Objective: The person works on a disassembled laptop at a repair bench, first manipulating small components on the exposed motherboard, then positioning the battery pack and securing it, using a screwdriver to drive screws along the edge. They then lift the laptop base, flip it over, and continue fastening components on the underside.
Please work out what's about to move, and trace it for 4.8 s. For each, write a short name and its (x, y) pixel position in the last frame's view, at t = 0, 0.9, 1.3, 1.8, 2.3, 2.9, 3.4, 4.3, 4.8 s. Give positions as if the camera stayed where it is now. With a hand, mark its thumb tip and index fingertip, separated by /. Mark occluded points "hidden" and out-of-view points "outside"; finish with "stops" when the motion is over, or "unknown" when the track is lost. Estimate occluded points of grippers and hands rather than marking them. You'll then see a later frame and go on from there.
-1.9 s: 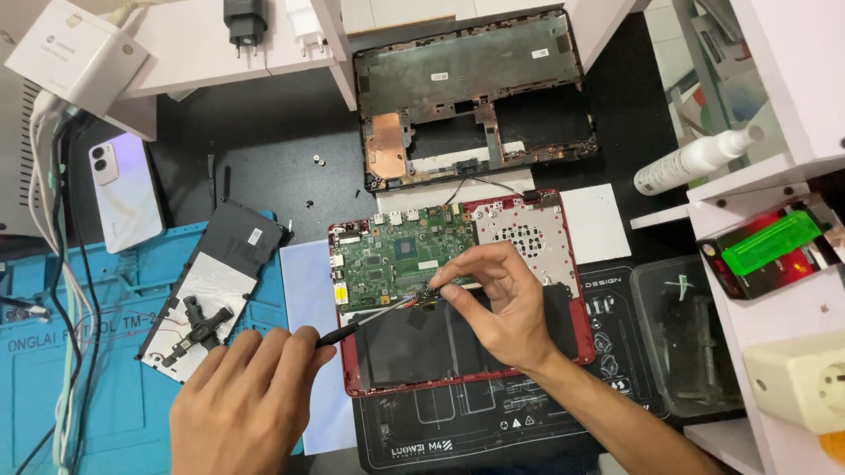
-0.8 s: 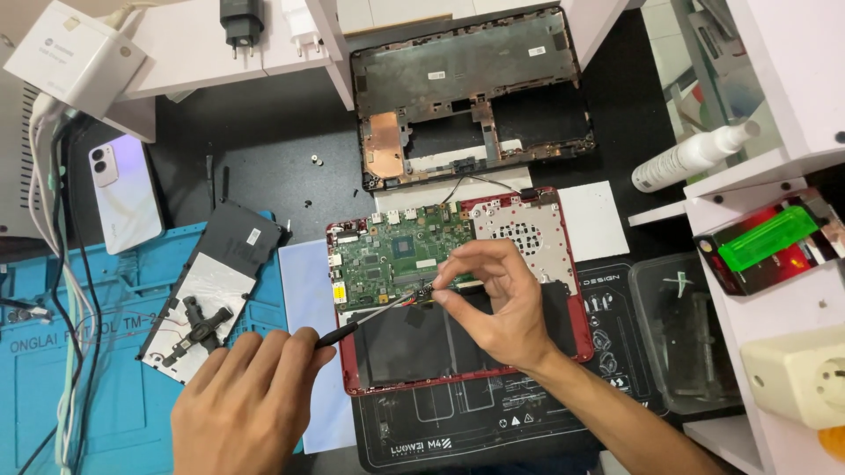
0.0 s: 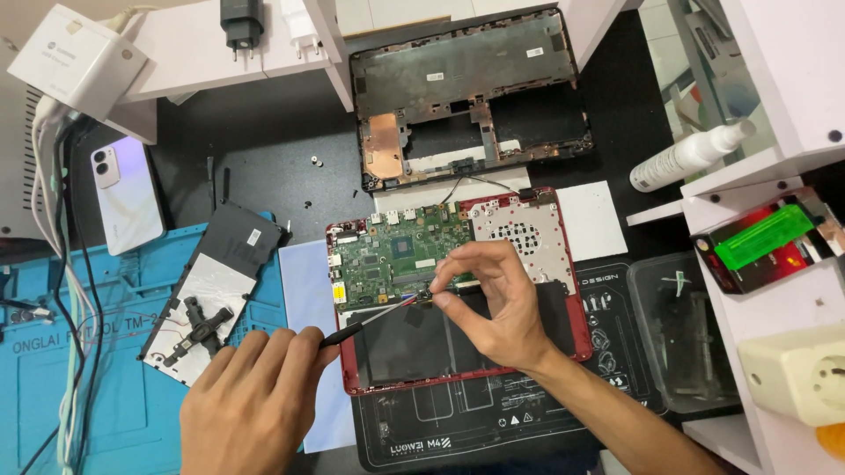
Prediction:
black-handled screwdriver: (349, 331) (356, 330) (358, 330) (322, 339) (320, 344) (279, 346) (282, 343) (318, 336) (318, 335)
left hand: (330, 348)/(307, 341) (337, 351)/(313, 338) (338, 351)/(316, 339) (290, 363)/(269, 351) (284, 376)/(270, 354) (238, 386)/(259, 347) (245, 387)/(260, 348) (303, 375)/(261, 361) (290, 381)/(298, 346)
right hand: (438, 302)/(455, 256) (441, 302)/(453, 258) (440, 305)/(454, 256) (456, 287)/(474, 236) (437, 310)/(446, 258) (398, 383)/(381, 336) (398, 395)/(379, 349) stops

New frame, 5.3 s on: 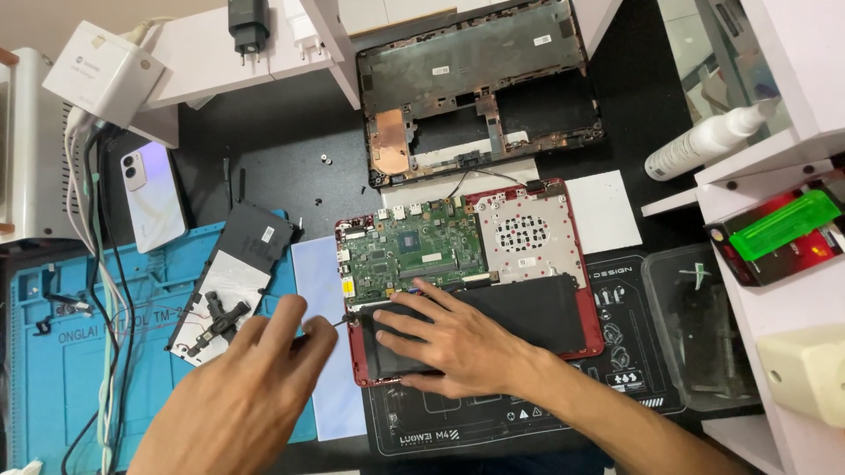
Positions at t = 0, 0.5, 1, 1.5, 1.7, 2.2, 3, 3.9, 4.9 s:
black-handled screwdriver: (325, 327) (323, 326) (318, 329) (304, 333) (320, 346) (327, 351) (325, 354) (325, 351) (322, 343)
left hand: (313, 365)/(284, 338) (300, 364)/(289, 338) (297, 360)/(292, 333) (289, 363)/(274, 339) (293, 377)/(279, 351) (297, 377)/(278, 358) (291, 377)/(273, 361) (296, 382)/(276, 358) (289, 376)/(272, 346)
right hand: (407, 386)/(385, 339) (404, 385)/(387, 341) (404, 386)/(385, 340) (403, 381)/(389, 332) (412, 345)/(408, 308) (425, 342)/(428, 319) (432, 341)/(434, 324) (436, 332)/(433, 325) (447, 310)/(454, 299)

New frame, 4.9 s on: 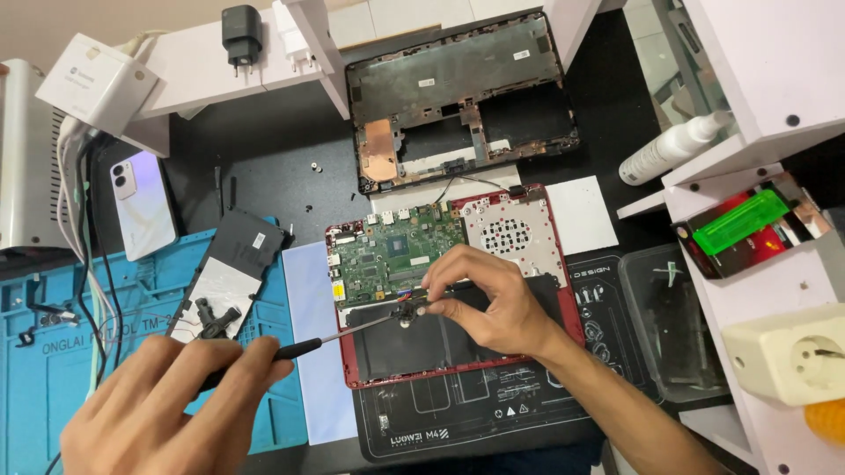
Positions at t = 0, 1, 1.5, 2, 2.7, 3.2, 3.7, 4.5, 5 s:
black-handled screwdriver: (309, 346) (545, 261) (560, 260) (559, 270) hidden hidden hidden hidden hidden
left hand: (276, 379)/(259, 349) (499, 281)/(519, 255) (515, 288)/(544, 260) (508, 293)/(498, 265) (568, 301)/(570, 275) (574, 292)/(550, 274) (564, 281)/(547, 255) (584, 294)/(577, 266) (563, 297)/(558, 285)
right hand: (432, 311)/(437, 299) (548, 309)/(557, 284) (549, 307)/(556, 289) (551, 306)/(556, 289) (555, 311)/(561, 300) (552, 311)/(559, 295) (555, 314)/(560, 298) (558, 320)/(566, 304) (556, 321)/(564, 304)

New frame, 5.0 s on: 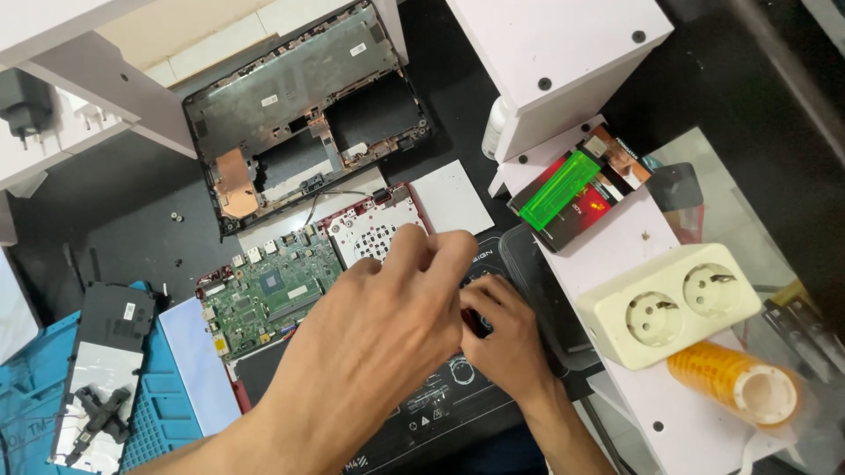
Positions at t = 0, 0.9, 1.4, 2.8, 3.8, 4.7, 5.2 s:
black-handled screwdriver: hidden (142, 395) (230, 418) (204, 409) (191, 379) stops
left hand: (406, 312)/(398, 301) (114, 421)/(97, 408) (208, 434)/(200, 425) (187, 435)/(195, 431) (249, 424)/(208, 392) (299, 424)/(251, 367) (300, 423)/(248, 374)
right hand: (455, 319)/(455, 302) (474, 244)/(481, 228) (338, 361)/(324, 331) (350, 380)/(340, 343) (427, 372)/(426, 295) (431, 369)/(435, 295) (358, 407)/(348, 333)

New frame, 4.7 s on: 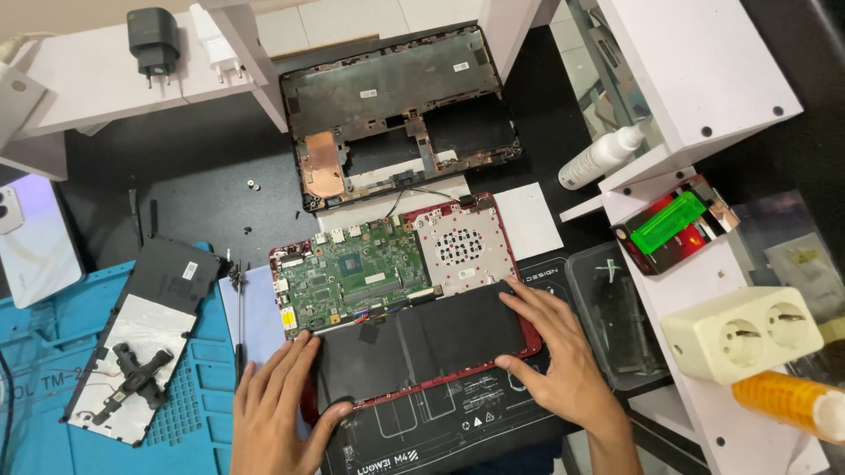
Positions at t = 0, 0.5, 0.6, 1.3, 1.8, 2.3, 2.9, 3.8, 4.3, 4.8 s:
black laptop bottom cover: (400, 117) (400, 117) (400, 117) (400, 117) (400, 117) (402, 121) (416, 105) (101, 314) (262, 321) (349, 325)
left hand: (348, 407)/(308, 344) (357, 405)/(315, 348) (357, 405)/(315, 348) (397, 365)/(365, 314) (396, 361)/(366, 310) (331, 221)/(318, 181) (335, 224)/(331, 204) outside/(285, 388) unknown
right hand: (494, 365)/(505, 298) (426, 393)/(429, 321) (412, 402)/(411, 331) (429, 391)/(425, 338) (449, 363)/(451, 330) (507, 154)/(534, 129) (551, 151)/(544, 125) outside unknown

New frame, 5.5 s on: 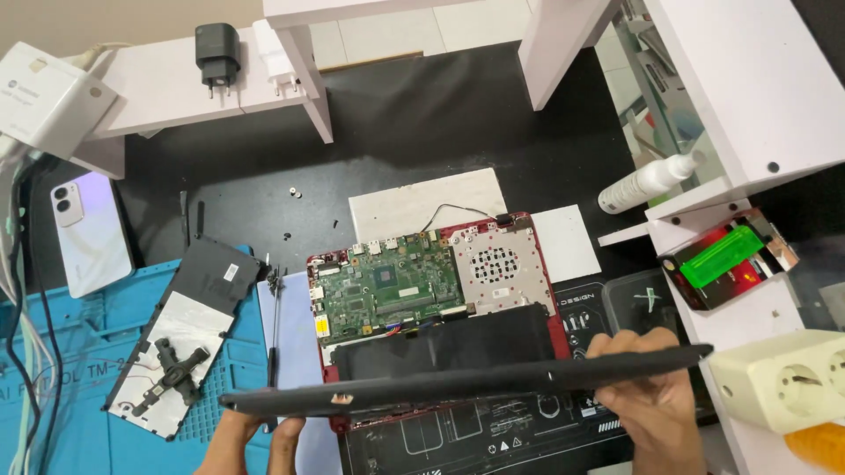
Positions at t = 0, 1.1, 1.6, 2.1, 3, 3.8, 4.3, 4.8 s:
black laptop bottom cover: (469, 380) (504, 195) (460, 402) (449, 341) (434, 325) stops
left hand: (291, 411)/(267, 395) (475, 414)/(448, 375) (266, 400)/(295, 391) (312, 365)/(294, 325) (334, 335)/(296, 303) (322, 320)/(300, 295) (325, 330)/(301, 306) (323, 330)/(303, 307)
right hand: (604, 391)/(633, 344) (540, 352)/(515, 332) (653, 340)/(559, 319) (554, 313)/(548, 270) (534, 313)/(547, 265) (548, 302)/(556, 261) (544, 315)/(553, 267) (538, 325)/(553, 269)

